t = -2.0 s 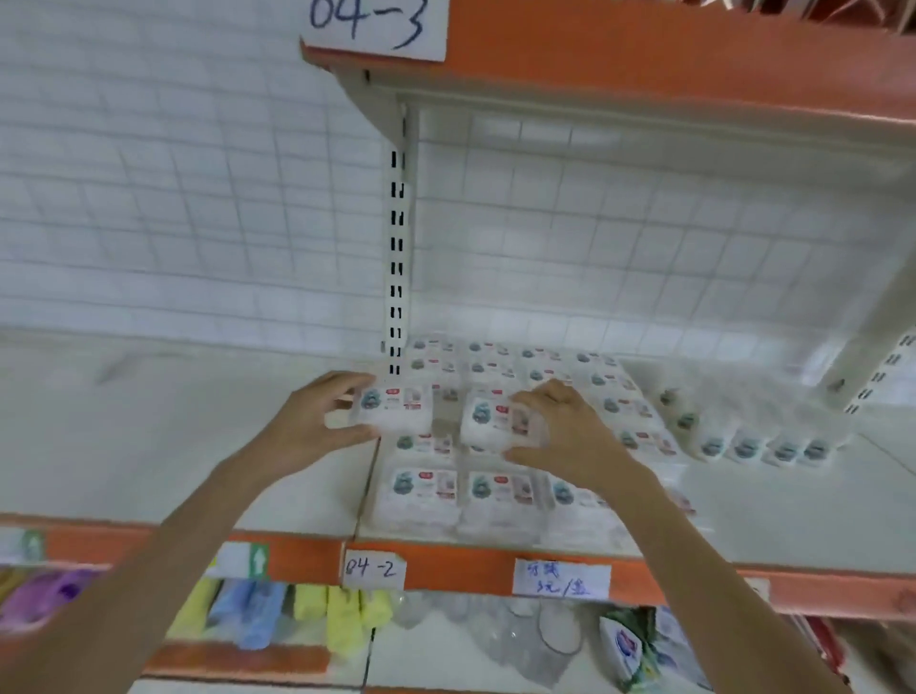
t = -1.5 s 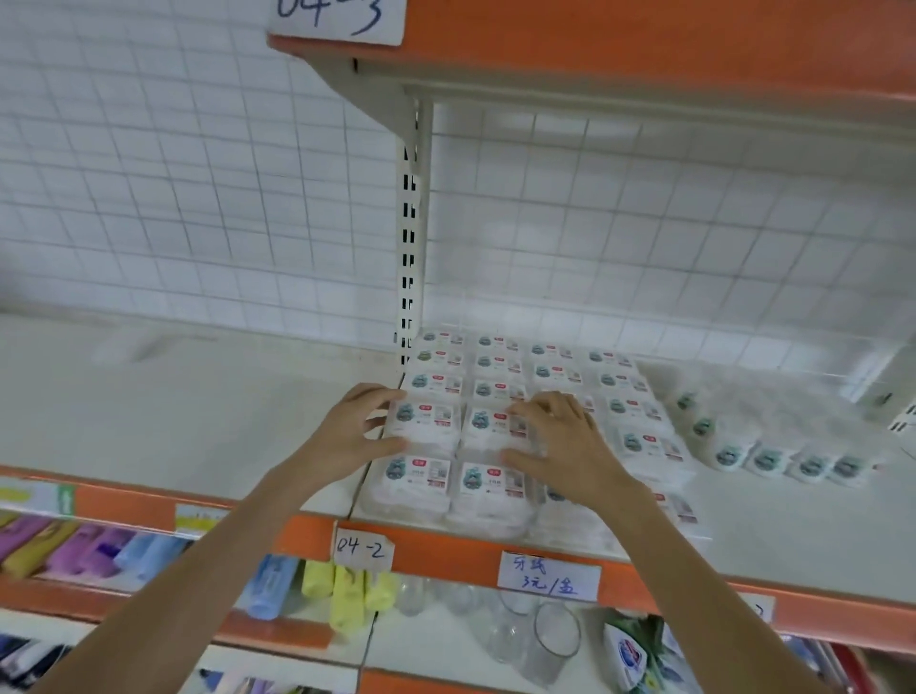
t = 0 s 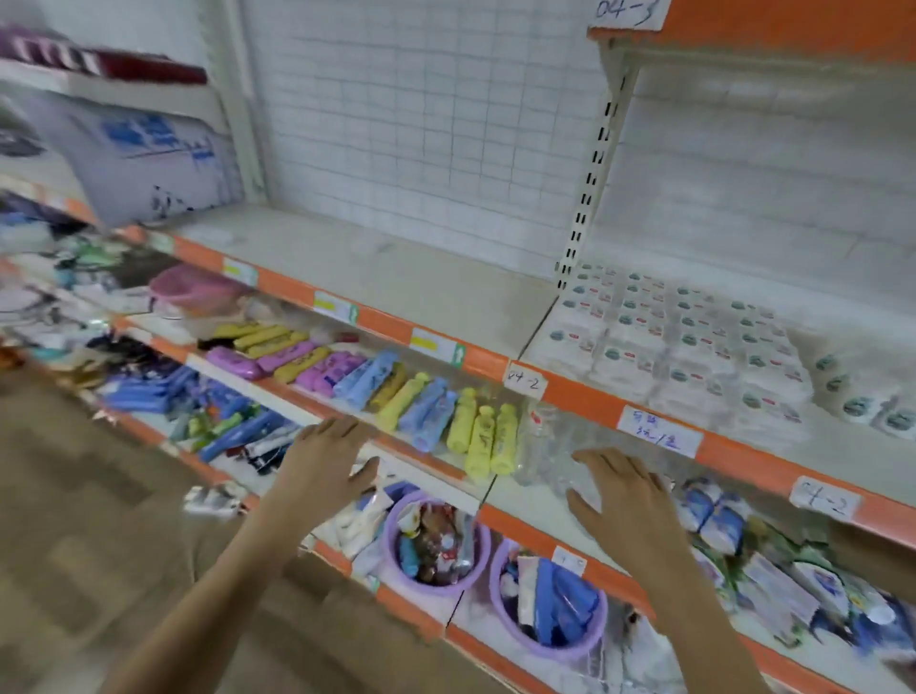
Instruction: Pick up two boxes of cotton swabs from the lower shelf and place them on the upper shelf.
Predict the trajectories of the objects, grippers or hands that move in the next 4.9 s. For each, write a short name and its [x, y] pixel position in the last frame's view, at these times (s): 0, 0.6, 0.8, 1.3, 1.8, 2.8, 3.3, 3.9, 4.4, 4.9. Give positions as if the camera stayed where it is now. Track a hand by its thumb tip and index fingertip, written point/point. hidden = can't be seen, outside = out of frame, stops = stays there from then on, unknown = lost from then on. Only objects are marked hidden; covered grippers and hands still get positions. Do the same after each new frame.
clear plastic box of cotton swabs: [215, 236] [215, 236] [215, 236] [215, 236] [226, 231] [267, 214] [270, 222] [270, 218] [285, 210] [345, 274]
clear plastic box of cotton swabs: [372, 242] [372, 242] [372, 242] [372, 242] [372, 242] [334, 240] [315, 234] [338, 241] [356, 254] [388, 388]
left hand: [372, 461]/[367, 453] [89, 428]/[93, 402] [62, 379]/[70, 358] [127, 255]/[135, 242] [218, 247]/[226, 224] [258, 209]/[280, 214] [255, 226]/[287, 217] [253, 223]/[278, 216] [275, 225]/[292, 199] [322, 282]/[367, 267]
right hand: [575, 524]/[579, 484] [290, 391]/[298, 363] [246, 351]/[258, 325] [292, 257]/[299, 237] [335, 245]/[352, 230] [309, 236]/[336, 222] [287, 225]/[297, 225] [312, 243]/[343, 227] [333, 259]/[352, 229] [347, 395]/[392, 359]

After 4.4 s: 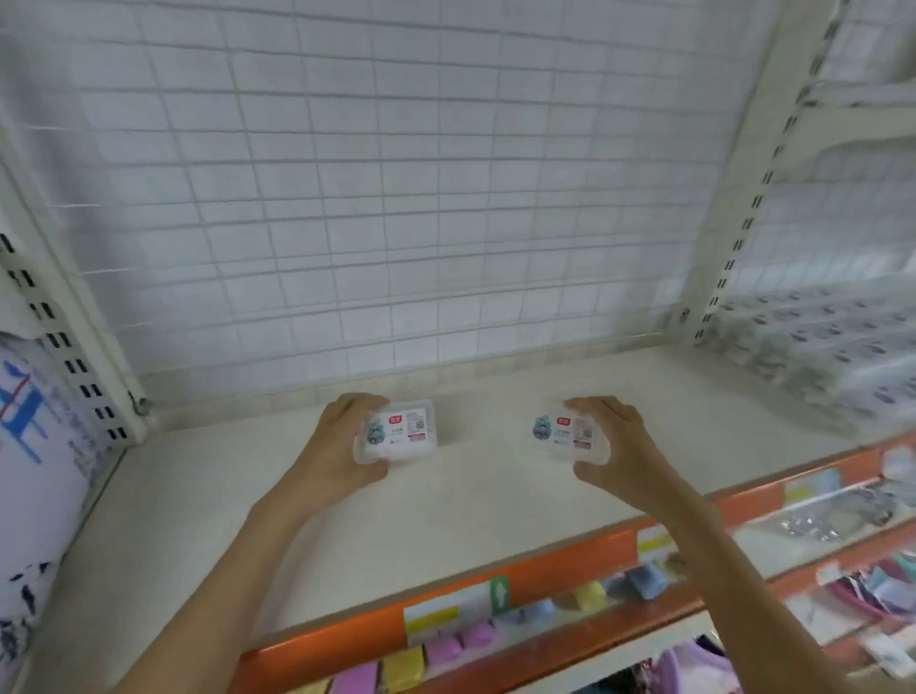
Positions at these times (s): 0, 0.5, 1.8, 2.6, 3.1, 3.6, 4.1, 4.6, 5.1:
clear plastic box of cotton swabs: [396, 431] [793, 491] outside outside outside outside stops
clear plastic box of cotton swabs: [567, 432] outside outside outside outside stops
left hand: [388, 468]/[392, 403] [802, 530]/[774, 456] outside outside outside outside outside outside outside
right hand: [577, 463]/[565, 402] outside outside outside outside outside outside outside outside/[909, 322]

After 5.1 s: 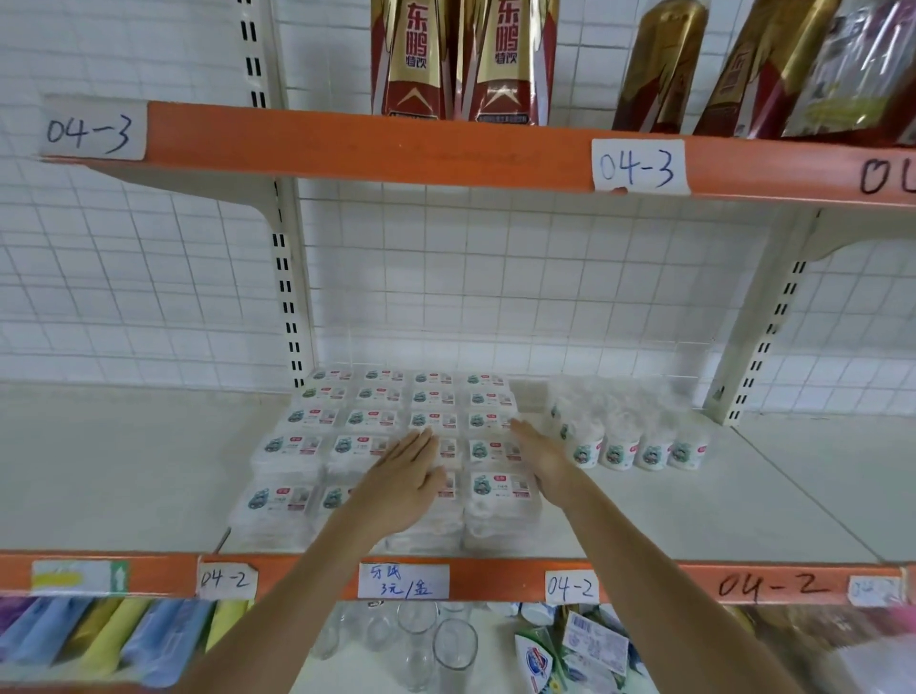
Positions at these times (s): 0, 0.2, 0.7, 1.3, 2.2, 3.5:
left hand: [442, 463]/[435, 425] [443, 461]/[436, 424] [452, 487]/[441, 452] [603, 423]/[597, 407] [633, 412]/[624, 395] [680, 431]/[668, 407]
right hand: [508, 421]/[495, 427] [504, 418]/[498, 420] [483, 482]/[499, 453] [650, 421]/[636, 409] [684, 398]/[669, 390] [701, 431]/[689, 416]

